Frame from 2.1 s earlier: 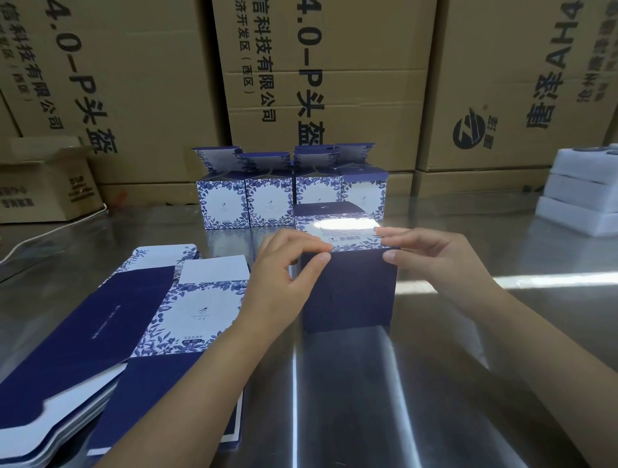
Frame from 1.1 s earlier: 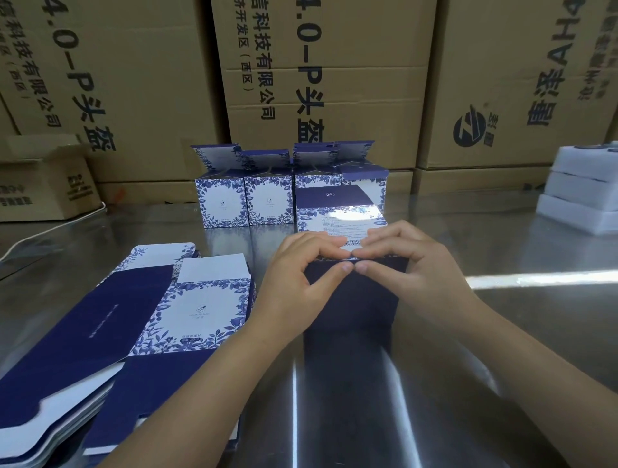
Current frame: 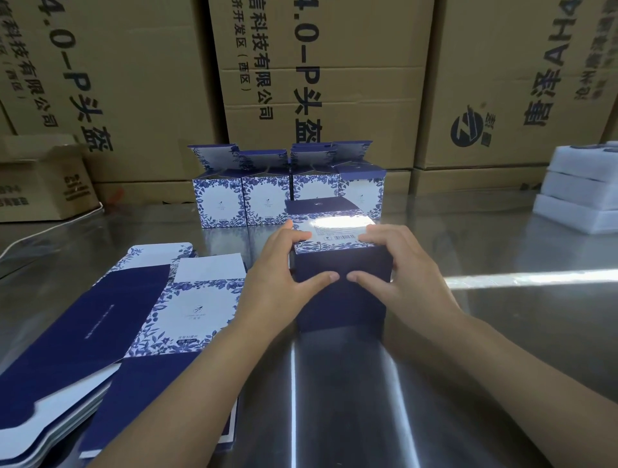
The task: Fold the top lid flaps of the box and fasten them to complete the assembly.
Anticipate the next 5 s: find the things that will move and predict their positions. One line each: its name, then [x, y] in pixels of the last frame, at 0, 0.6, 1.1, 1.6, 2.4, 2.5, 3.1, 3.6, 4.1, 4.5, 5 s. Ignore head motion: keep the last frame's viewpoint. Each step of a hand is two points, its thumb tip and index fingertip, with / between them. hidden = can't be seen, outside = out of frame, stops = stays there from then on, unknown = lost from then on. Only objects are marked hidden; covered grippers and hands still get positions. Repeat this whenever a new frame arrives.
blue and white floral box: [340, 264] [341, 266] [344, 263] [340, 228] [335, 235] [333, 228] [338, 223] [355, 237] [351, 264] stops
left hand: [340, 273]/[318, 238] [333, 265]/[319, 236] [298, 235]/[305, 223] [284, 225]/[299, 209] [299, 236]/[300, 223] [302, 237]/[299, 215] [316, 260]/[309, 231] [312, 250]/[311, 240] [326, 261]/[291, 201] [332, 261]/[321, 208] [328, 258]/[329, 234]
right hand: [351, 274]/[359, 238] [356, 259]/[359, 239] [388, 226]/[369, 229] [383, 245]/[380, 214] [377, 233]/[355, 244] [387, 228]/[353, 243] [375, 259]/[373, 221] [387, 266]/[364, 233] [384, 244]/[387, 203] [385, 244]/[381, 202] [361, 255]/[350, 238]

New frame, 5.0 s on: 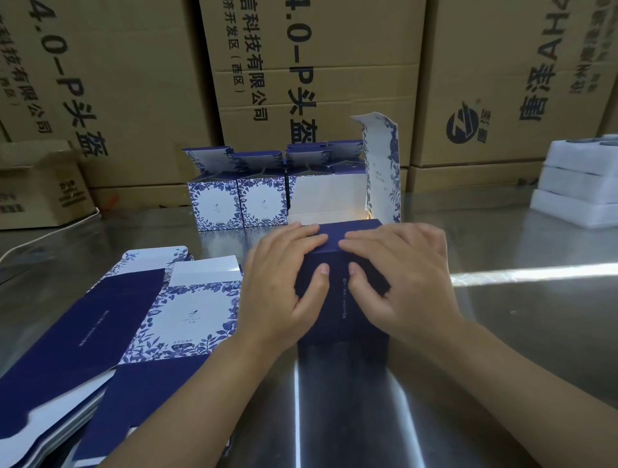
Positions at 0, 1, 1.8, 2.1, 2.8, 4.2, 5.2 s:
blue and white floral box: [344, 268] [343, 268] [344, 269] [344, 269] [352, 266] [340, 261] [330, 254]
left hand: [322, 260]/[322, 235] [314, 252]/[322, 256] [325, 253]/[330, 253] [324, 256]/[329, 254] [312, 251]/[314, 247] [326, 254]/[325, 243] [328, 254]/[325, 251]
right hand: [354, 255]/[343, 238] [356, 247]/[347, 248] [345, 250]/[339, 249] [344, 251]/[338, 251] [354, 247]/[351, 244] [362, 246]/[355, 243] [357, 254]/[343, 246]

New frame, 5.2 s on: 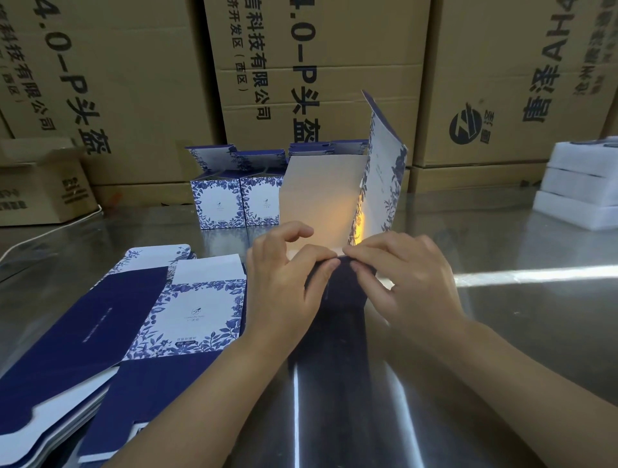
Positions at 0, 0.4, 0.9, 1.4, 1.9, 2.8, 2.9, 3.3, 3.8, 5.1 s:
blue and white floral box: [334, 253] [327, 250] [326, 250] [333, 251] [340, 248] [338, 246] [338, 246] [331, 255] [357, 258] [352, 270]
left hand: [332, 253]/[329, 250] [328, 251]/[324, 247] [326, 251]/[323, 249] [333, 256]/[330, 250] [322, 249]/[318, 246] [332, 258]/[324, 255] [332, 255]/[325, 258] [335, 255]/[326, 218] [308, 245]/[294, 207] [359, 312]/[280, 215]
right hand: [361, 253]/[347, 245] [367, 248]/[361, 242] [369, 246]/[363, 252] [361, 258]/[348, 254] [369, 254]/[359, 243] [356, 264]/[346, 249] [354, 267]/[342, 249] [348, 274]/[350, 259] [428, 209]/[426, 217] [419, 214]/[400, 229]

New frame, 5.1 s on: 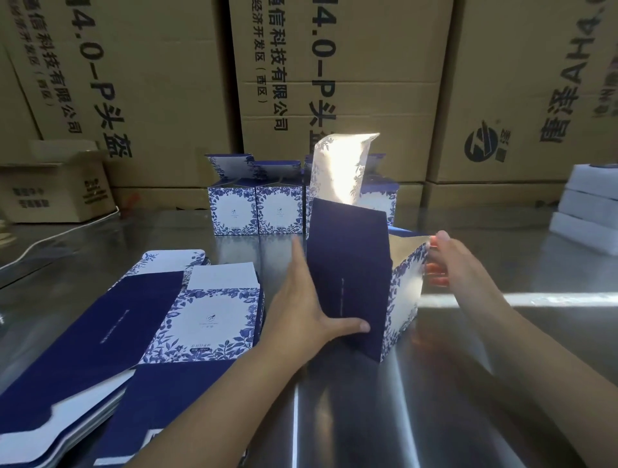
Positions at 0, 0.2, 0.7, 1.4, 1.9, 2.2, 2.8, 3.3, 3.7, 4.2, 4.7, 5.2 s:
blue and white floral box: [367, 285] [365, 284] [363, 288] [362, 288] [362, 285] [364, 284] [368, 282] [362, 281] [355, 280] [351, 280] [349, 284] [359, 284]
left hand: [373, 328]/[298, 227] [379, 300]/[311, 214] [348, 266]/[343, 242] [341, 262]/[345, 251] [340, 261]/[343, 258] [342, 264]/[344, 264] [331, 258]/[333, 260] [319, 258]/[321, 259] [329, 256]/[328, 242] [335, 260]/[343, 256] [326, 255]/[334, 256] [320, 265]/[329, 265]
right hand: [436, 232]/[416, 246] [410, 249]/[408, 248] [412, 243]/[401, 241] [381, 260]/[371, 255] [378, 263]/[365, 257] [382, 264]/[367, 263] [387, 260]/[376, 259] [394, 258]/[388, 255] [388, 260]/[381, 261] [379, 265]/[376, 262] [375, 265]/[376, 263] [417, 248]/[409, 220]

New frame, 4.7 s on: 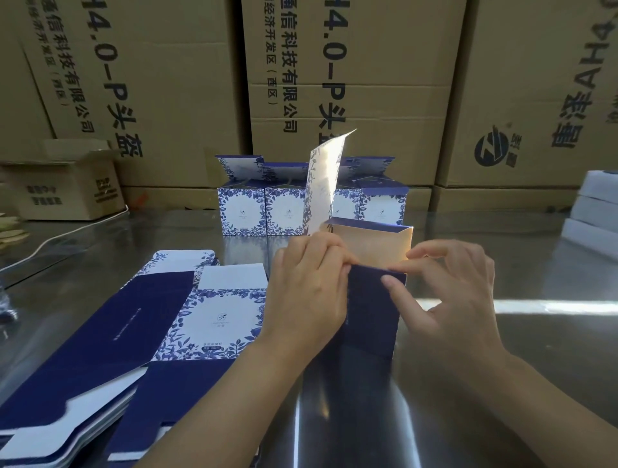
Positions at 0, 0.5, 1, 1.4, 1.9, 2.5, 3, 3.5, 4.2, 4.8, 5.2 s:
blue and white floral box: [363, 288] [373, 288] [373, 295] [387, 304] [388, 312] [389, 322] [391, 323] [392, 324] [389, 315] [386, 305] [384, 301]
left hand: [341, 258]/[347, 259] [334, 268]/[342, 268] [316, 252]/[307, 236] [326, 245]/[332, 249] [340, 249]/[343, 250] [334, 254]/[339, 233] [327, 253]/[342, 244] [341, 254]/[346, 243] [338, 249]/[347, 249] [342, 259]/[363, 254] [371, 275]/[378, 263]
right hand: [390, 269]/[390, 267] [433, 253]/[424, 224] [462, 244]/[418, 262] [444, 241]/[412, 242] [438, 244]/[414, 242] [420, 251]/[408, 232] [436, 256]/[414, 247] [439, 248]/[411, 250] [435, 246]/[408, 253] [426, 258]/[409, 249] [407, 264]/[399, 263]

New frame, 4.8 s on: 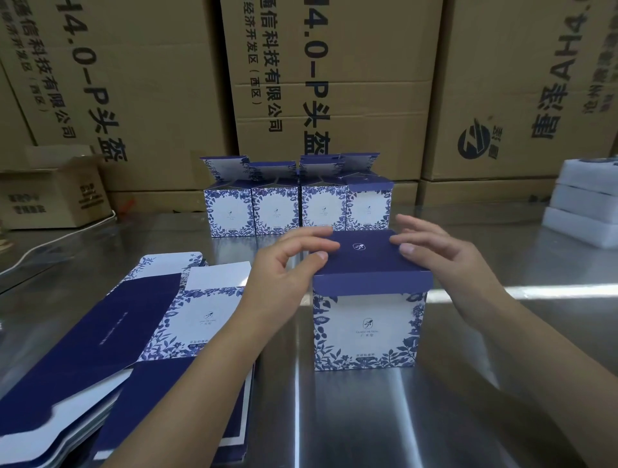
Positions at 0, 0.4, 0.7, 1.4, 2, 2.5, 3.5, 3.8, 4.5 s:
blue and white floral box: [367, 297] [364, 294] [362, 292] [360, 292] [360, 289] [358, 287] [356, 280] [354, 271] [232, 96]
left hand: [323, 255]/[342, 249] [351, 268]/[356, 256] [357, 276]/[360, 255] [358, 273]/[361, 259] [353, 270]/[355, 249] [338, 269]/[344, 251] [330, 264]/[337, 242] [321, 265]/[331, 236] [202, 73]/[203, 59]
right hand: [404, 250]/[388, 243] [385, 256]/[378, 256] [374, 278]/[368, 252] [368, 278]/[361, 255] [376, 276]/[366, 255] [393, 277]/[385, 258] [400, 262]/[393, 248] [392, 261]/[391, 240] [252, 78]/[251, 63]

